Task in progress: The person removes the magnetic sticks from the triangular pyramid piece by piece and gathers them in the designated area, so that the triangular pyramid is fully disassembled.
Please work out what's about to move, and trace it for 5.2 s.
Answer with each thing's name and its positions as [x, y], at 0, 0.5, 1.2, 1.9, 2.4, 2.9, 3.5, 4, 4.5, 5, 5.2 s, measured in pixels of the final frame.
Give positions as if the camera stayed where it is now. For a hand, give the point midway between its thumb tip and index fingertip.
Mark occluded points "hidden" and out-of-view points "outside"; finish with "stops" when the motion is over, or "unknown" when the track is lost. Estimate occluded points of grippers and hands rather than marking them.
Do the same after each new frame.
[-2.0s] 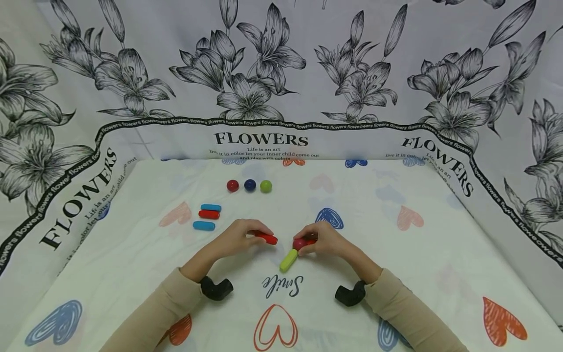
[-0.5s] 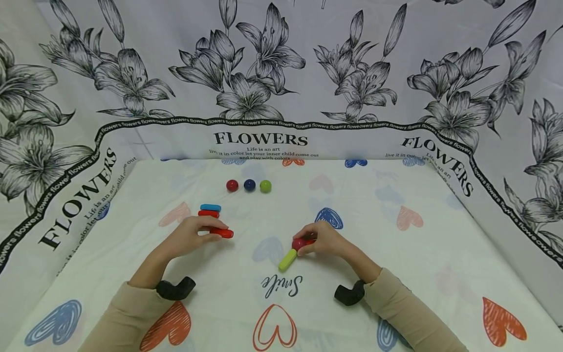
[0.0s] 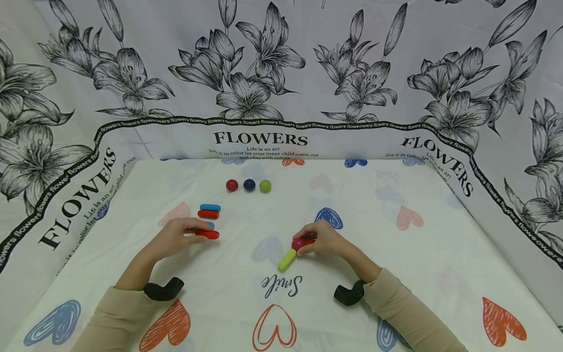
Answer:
red magnetic stick: [310, 242] [310, 241] [309, 241] [310, 242] [310, 244] [309, 247] [312, 253] [314, 259] stops
left hand: [202, 237] [193, 239] [195, 231] [198, 228] [214, 234] [233, 242] [254, 252] [268, 256] [278, 258] stops

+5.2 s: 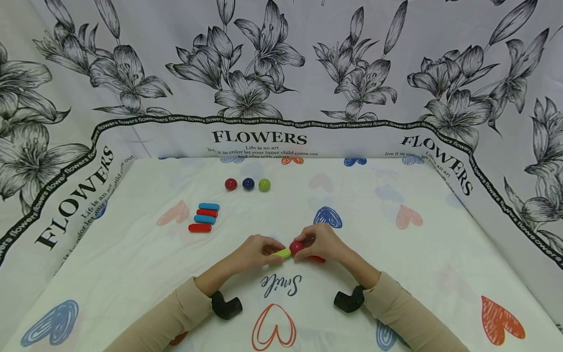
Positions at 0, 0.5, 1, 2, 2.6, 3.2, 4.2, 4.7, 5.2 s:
lime green magnetic stick: [280, 254] [279, 255] [276, 256] [241, 245] [217, 240] [202, 238] [195, 236] stops
red magnetic stick: [316, 259] [315, 258] [316, 258] [312, 259] [310, 257] [310, 256] [308, 256] stops
magenta magnetic ball: [296, 248] [296, 249] [296, 248] [294, 245] [293, 243] [295, 241] stops
left hand: [278, 258] [278, 258] [274, 258] [238, 248] [213, 244] [199, 241] [191, 241] [192, 239] [215, 237]
right hand: [288, 252] [288, 252] [289, 251] [286, 249] [285, 246] [287, 243] [285, 242] stops

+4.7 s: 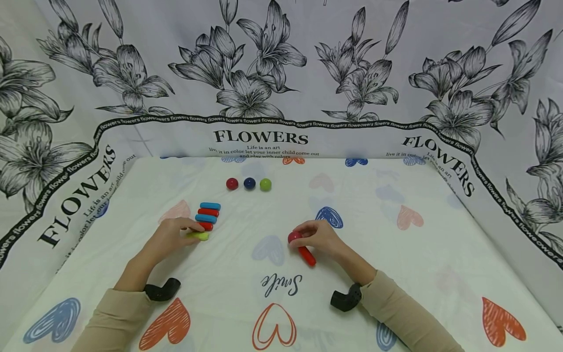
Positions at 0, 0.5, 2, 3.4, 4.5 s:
red magnetic stick: [307, 256] [304, 255] [291, 257] [289, 260] [289, 265]
magenta magnetic ball: [295, 239] [294, 237] [289, 235] [288, 238] [285, 201]
left hand: [194, 238] [216, 236] [286, 257] [286, 260] [285, 265]
right hand: [286, 239] [286, 237] [282, 236] [281, 240] [278, 201]

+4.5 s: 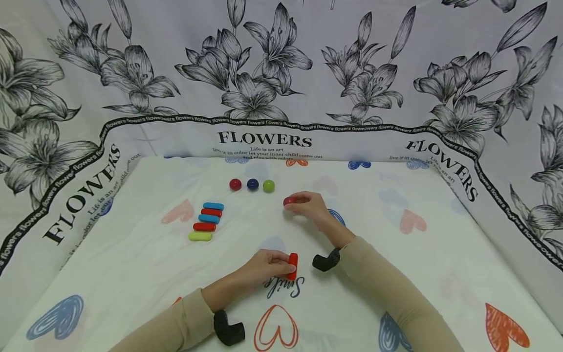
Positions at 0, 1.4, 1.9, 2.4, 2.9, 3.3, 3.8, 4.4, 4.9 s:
red magnetic stick: [292, 266] [292, 267] [292, 266] [293, 265] [292, 265] [285, 259] [265, 253] [241, 248] [221, 246]
magenta magnetic ball: [289, 202] [287, 186] stops
left hand: [289, 266] [289, 266] [288, 265] [289, 265] [288, 264] [281, 259] [260, 252] [237, 250] [216, 250]
right hand: [282, 202] [281, 185] [280, 186] [283, 186] [292, 185] [295, 190] [295, 200] [295, 213] [299, 220]

